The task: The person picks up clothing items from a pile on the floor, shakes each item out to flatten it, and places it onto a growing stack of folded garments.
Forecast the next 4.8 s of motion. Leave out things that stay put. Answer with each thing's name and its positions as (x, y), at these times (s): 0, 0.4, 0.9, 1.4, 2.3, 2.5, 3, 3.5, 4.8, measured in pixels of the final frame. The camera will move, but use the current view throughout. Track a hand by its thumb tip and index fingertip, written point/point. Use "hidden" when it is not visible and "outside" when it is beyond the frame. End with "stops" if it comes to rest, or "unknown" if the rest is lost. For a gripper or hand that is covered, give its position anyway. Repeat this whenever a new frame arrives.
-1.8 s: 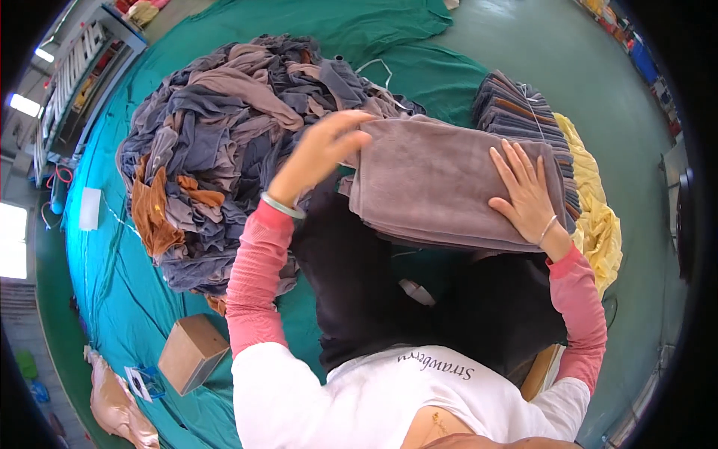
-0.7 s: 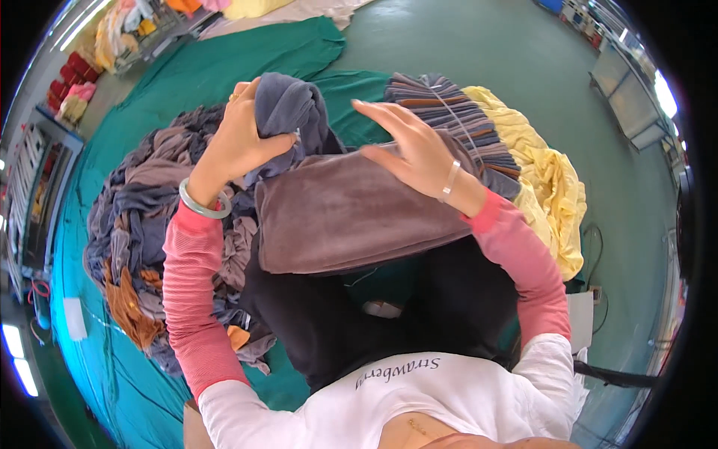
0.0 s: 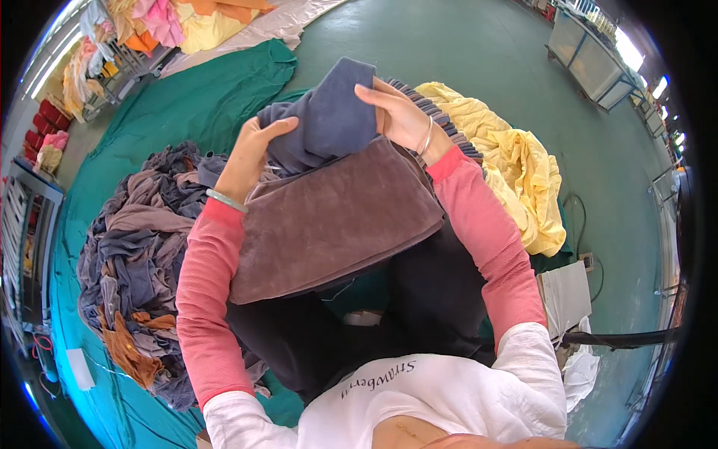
blue-gray towel: (325, 121) (307, 109) (300, 110) (310, 103) (350, 220) (339, 204) (340, 186) (324, 226) (324, 226)
mauve-brown towel: (146, 216) (146, 216) (146, 216) (146, 216) (146, 216) (146, 216) (146, 216) (146, 216) (158, 236)
left hand: (281, 112)/(295, 111) (209, 113)/(223, 113) (189, 98)/(195, 94) (148, 169)/(149, 142) (241, 289)/(246, 281) (216, 234)/(219, 219) (245, 214)/(246, 180) (279, 243)/(269, 207) (112, 229)/(123, 213)
right hand: (365, 81)/(347, 78) (389, 68)/(380, 58) (414, 60)/(418, 40) (494, 76)/(494, 40) (449, 195)/(429, 159) (453, 135)/(450, 101) (444, 156)/(442, 123) (364, 209)/(352, 167) (262, 265)/(225, 222)

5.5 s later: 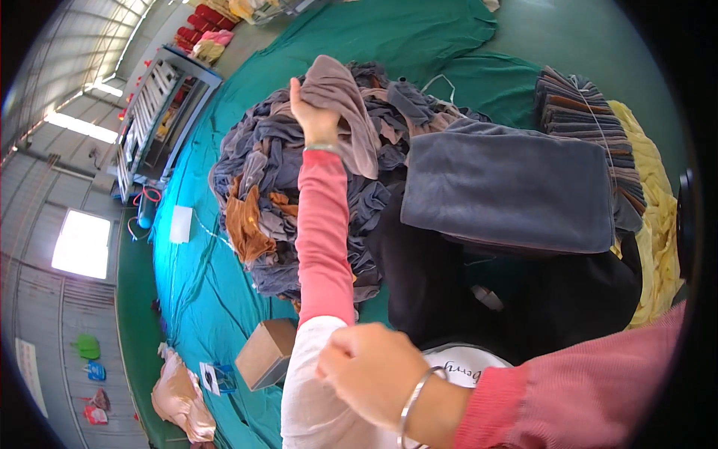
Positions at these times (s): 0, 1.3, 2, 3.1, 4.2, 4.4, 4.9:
blue-gray towel: (507, 189) (507, 189) (507, 189) (507, 189) (507, 189) (507, 189) (521, 198)
mauve-brown towel: (342, 110) (536, 59) (546, 69) (584, 232) (538, 182) (538, 182) (543, 150)
stack of folded towels: (505, 202) (505, 202) (505, 202) (505, 202) (505, 202) (505, 202) (520, 194)
left hand: (303, 76)/(326, 67) outside/(457, 2) (419, 7)/(413, 1) (343, 274)/(334, 266) (462, 163)/(461, 121) (524, 184)/(522, 130) (533, 144)/(514, 107)
right hand: (323, 344)/(330, 361) (627, 65)/(622, 56) unknown

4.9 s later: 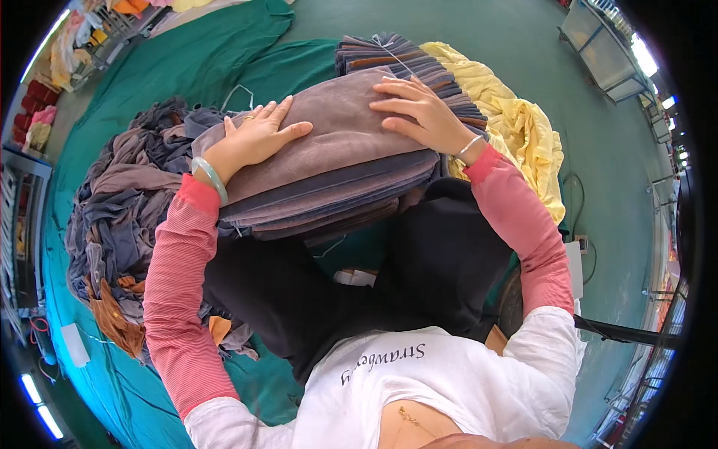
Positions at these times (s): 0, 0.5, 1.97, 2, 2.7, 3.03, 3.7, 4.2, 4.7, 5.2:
blue-gray towel: (331, 182) (326, 177) (298, 144) (299, 145) (298, 141) (294, 139) (287, 129) (280, 129) (277, 126) (271, 126)
mauve-brown towel: (320, 132) (315, 125) (296, 113) (296, 114) (295, 113) (289, 111) (284, 109) (275, 111) (273, 110) (268, 110)
stack of folded towels: (325, 180) (322, 170) (321, 163) (321, 164) (324, 163) (319, 162) (319, 159) (314, 160) stops
left hand: (313, 129)/(287, 101) (317, 111)/(286, 96) (276, 104)/(279, 106) (274, 105)/(278, 106) (268, 103)/(268, 107) (265, 102)/(271, 106) (258, 107)/(264, 107) (253, 113)/(260, 110) unknown
right hand: (387, 129)/(377, 105) (411, 153)/(395, 126) (387, 132)/(391, 134) (386, 134)/(389, 137) (391, 139)/(393, 143) (389, 147)/(391, 150) (386, 152)/(387, 151) (389, 155)/(390, 156) (391, 158)/(381, 152) (389, 152)/(380, 152)

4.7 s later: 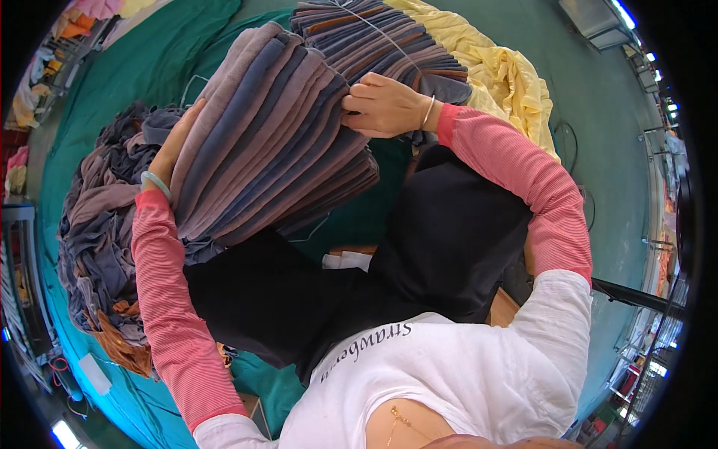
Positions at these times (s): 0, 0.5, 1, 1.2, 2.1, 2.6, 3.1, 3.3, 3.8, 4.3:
blue-gray towel: (227, 116) (220, 116) (217, 120) (214, 120) (204, 120) (198, 117) (189, 120) stops
mauve-brown towel: (213, 101) (207, 103) (204, 107) (199, 109) (191, 111) (187, 109) (178, 113) stops
stack of folded towels: (271, 144) (267, 143) (268, 143) (268, 144) (264, 145) (262, 144) (255, 145) stops
right hand: (361, 126)/(349, 122) (358, 120)/(348, 122) (354, 130)/(353, 129) (350, 129)/(351, 128) (345, 132)/(345, 132) (345, 136)/(347, 136) (342, 145)/(343, 145) stops

